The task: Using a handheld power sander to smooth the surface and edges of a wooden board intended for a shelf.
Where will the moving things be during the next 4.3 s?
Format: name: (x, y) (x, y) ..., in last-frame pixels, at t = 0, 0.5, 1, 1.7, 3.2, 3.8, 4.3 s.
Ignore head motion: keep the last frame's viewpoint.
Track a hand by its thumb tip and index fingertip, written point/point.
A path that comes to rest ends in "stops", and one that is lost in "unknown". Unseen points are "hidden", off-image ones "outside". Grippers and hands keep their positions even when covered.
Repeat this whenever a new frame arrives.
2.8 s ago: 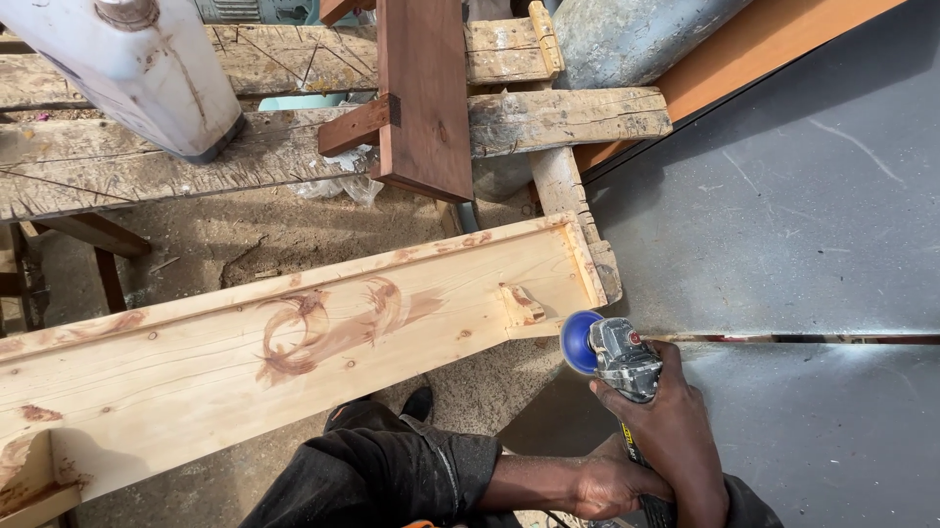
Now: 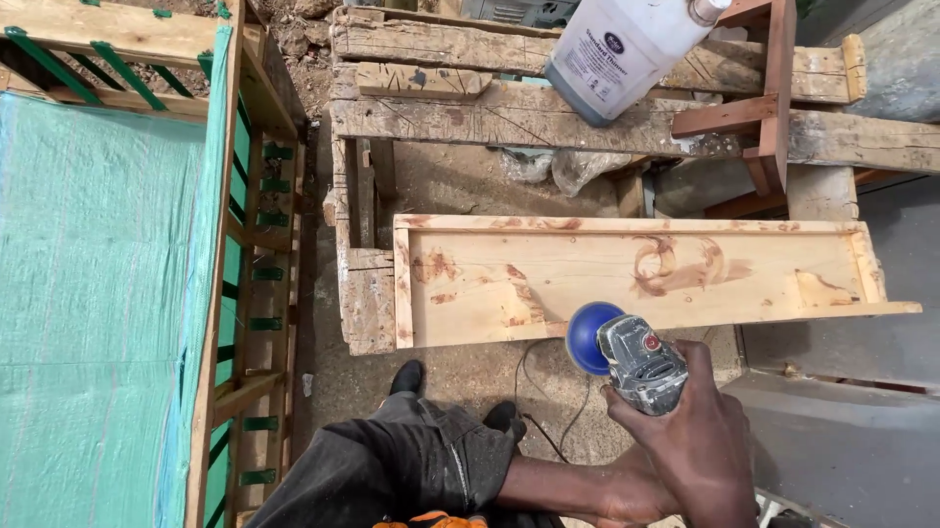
handheld power sander with blue disc: (643, 370) (616, 372) (604, 374) (635, 378) (624, 367) (638, 370) (607, 365)
right hand: (605, 398)/(671, 353) (579, 396)/(647, 356) (553, 398)/(620, 362) (592, 400)/(658, 369) (575, 391)/(641, 359) (591, 390)/(654, 368) (559, 396)/(621, 356)

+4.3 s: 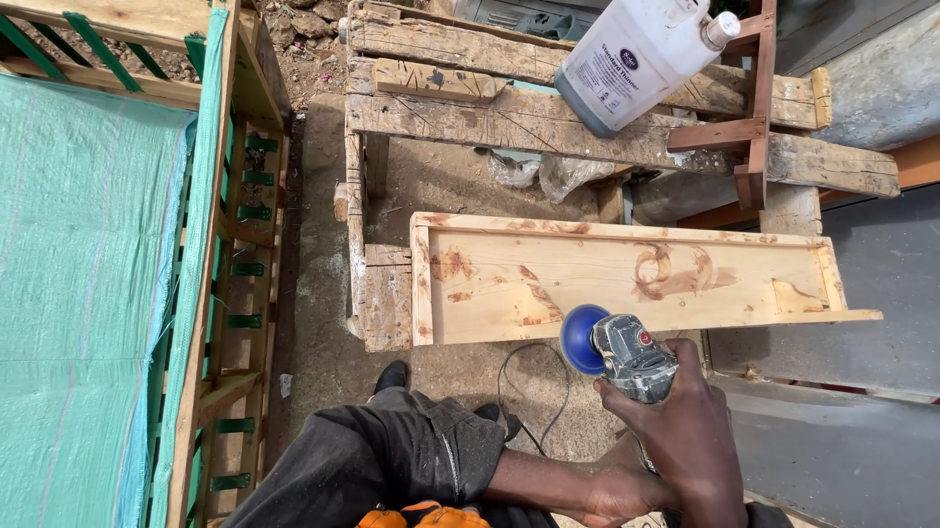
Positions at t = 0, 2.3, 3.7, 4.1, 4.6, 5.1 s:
handheld power sander with blue disc: (636, 362) (613, 465) (475, 360) (471, 356) (476, 372) (484, 364)
left hand: (700, 497)/(696, 458) outside (549, 477)/(535, 441) (541, 485)/(528, 448) (532, 521)/(551, 508) (527, 523)/(559, 513)
right hand: (600, 390)/(655, 354) (586, 472)/(626, 451) (437, 395)/(483, 346) (427, 383)/(482, 337) (422, 397)/(477, 350) (427, 387)/(480, 346)

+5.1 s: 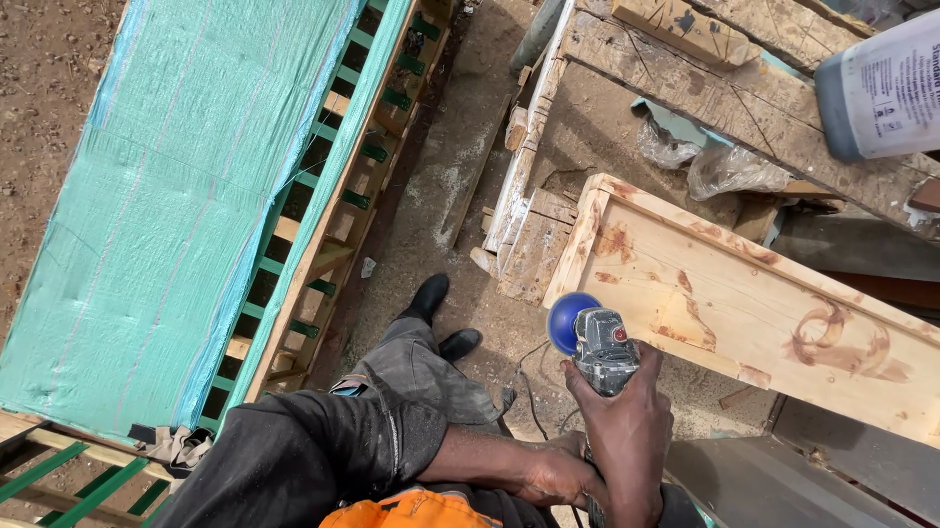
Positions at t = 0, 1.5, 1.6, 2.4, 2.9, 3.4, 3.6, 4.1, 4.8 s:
handheld power sander with blue disc: (604, 355) (604, 291) (610, 282) (607, 279) (580, 359) (672, 514) outside outside (868, 315)
left hand: (572, 506)/(608, 515) (613, 443)/(615, 425) (621, 433)/(621, 417) (592, 419)/(600, 411) (550, 510)/(575, 506) outside outside outside (914, 436)/(879, 423)
right hand: (567, 367)/(632, 349) (566, 295)/(632, 279) (571, 285)/(636, 267) (571, 272)/(637, 257) (553, 376)/(620, 360) (643, 513)/(690, 514) outside (909, 523)/outside (844, 338)/(891, 295)

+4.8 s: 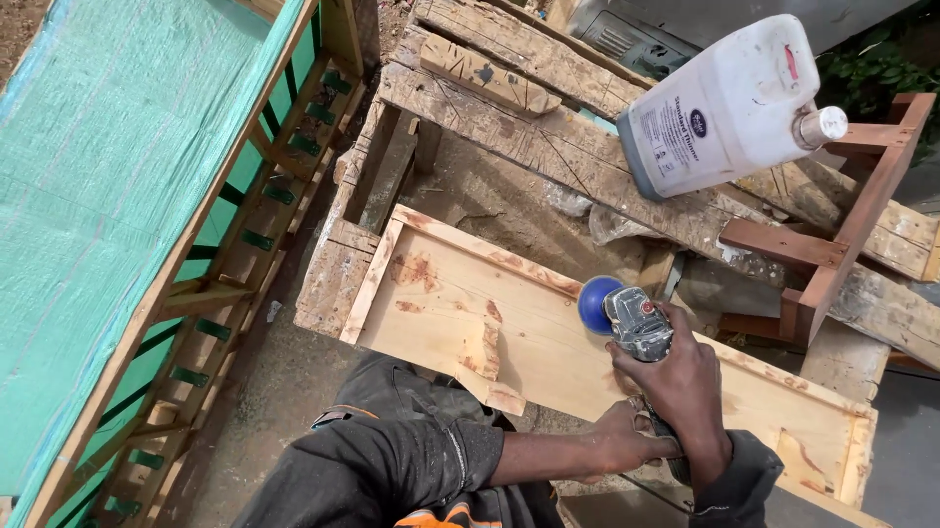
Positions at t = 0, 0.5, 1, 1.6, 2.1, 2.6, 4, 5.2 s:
handheld power sander with blue disc: (640, 329) (648, 330) (634, 324) (603, 306) (561, 286) (589, 304) (588, 262) (456, 220)
left hand: (683, 449)/(664, 439) (709, 421)/(704, 421) (702, 408)/(699, 399) (671, 390)/(668, 377) (635, 357)/(625, 328) (655, 387)/(649, 359) (644, 347)/(632, 329) (517, 284)/(509, 267)
right hand: (612, 350)/(656, 308) (633, 357)/(663, 306) (621, 352)/(644, 299) (589, 336)/(613, 277) (550, 320)/(566, 257) (576, 336)/(597, 276) (576, 299)/(596, 234) (439, 249)/(460, 189)

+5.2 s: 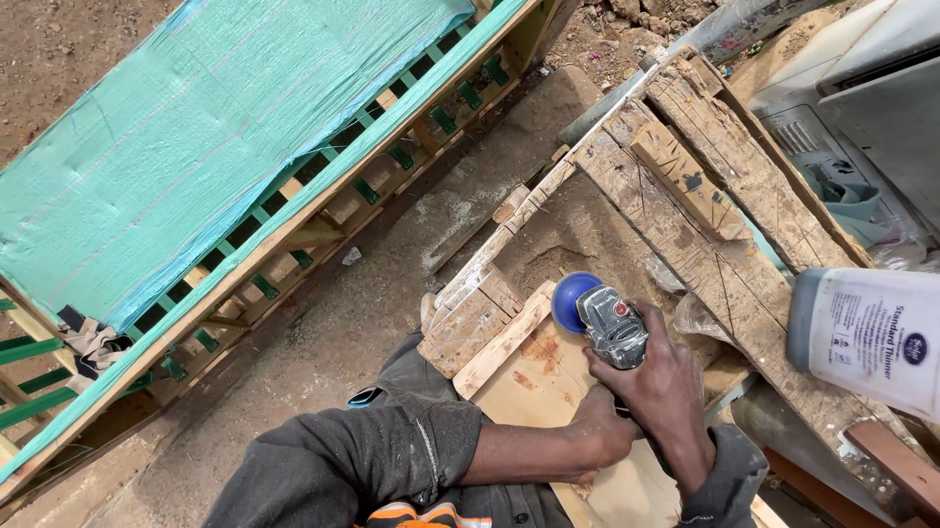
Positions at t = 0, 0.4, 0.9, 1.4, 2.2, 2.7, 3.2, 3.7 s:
handheld power sander with blue disc: (613, 330) (630, 366) (743, 465) outside outside outside outside outside
left hand: (650, 426)/(640, 393) (657, 465)/(642, 431) outside/(702, 519) outside/(620, 473) (513, 446)/(530, 429) (488, 424)/(505, 400) (524, 461)/(544, 431) outside
right hand: (588, 357)/(633, 307) (607, 390)/(655, 347) (711, 475)/(770, 455) outside outside outside outside outside

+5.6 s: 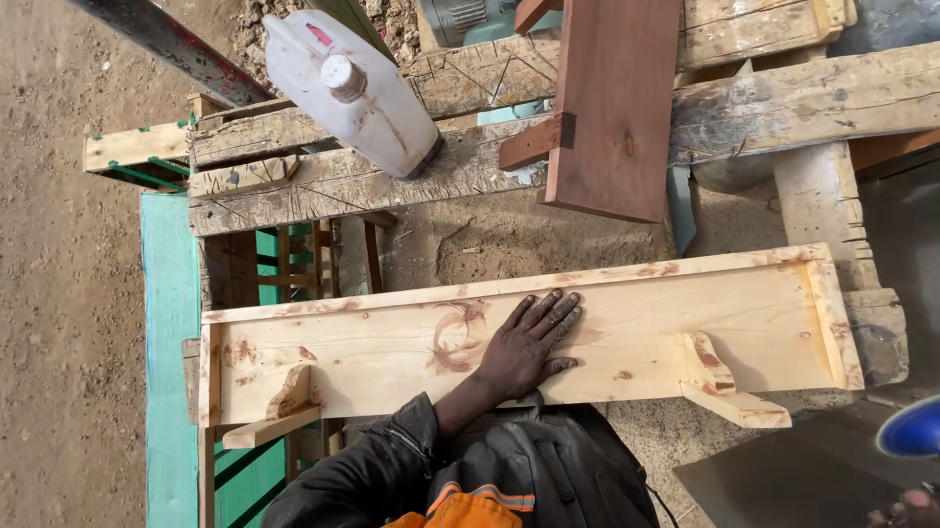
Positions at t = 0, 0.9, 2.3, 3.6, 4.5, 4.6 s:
handheld power sander with blue disc: hidden (503, 356) (482, 339) (465, 339) (373, 378) (354, 378)
left hand: (576, 366)/(579, 310) (465, 422)/(473, 420) (502, 455)/(515, 444) (489, 450)/(512, 427) (410, 464)/(436, 425) (393, 459)/(416, 411)

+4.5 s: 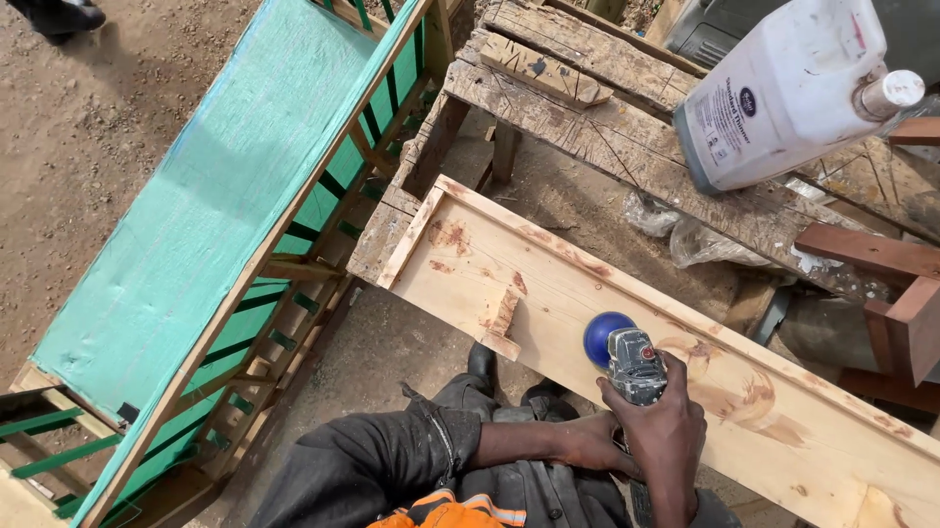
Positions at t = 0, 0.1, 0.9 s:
handheld power sander with blue disc: (636, 370) (620, 359) (579, 310)
left hand: (643, 474)/(648, 443) (637, 462)/(645, 422) (632, 398)/(631, 360)
right hand: (604, 382)/(659, 356) (589, 376)/(642, 345) (555, 340)/(592, 293)

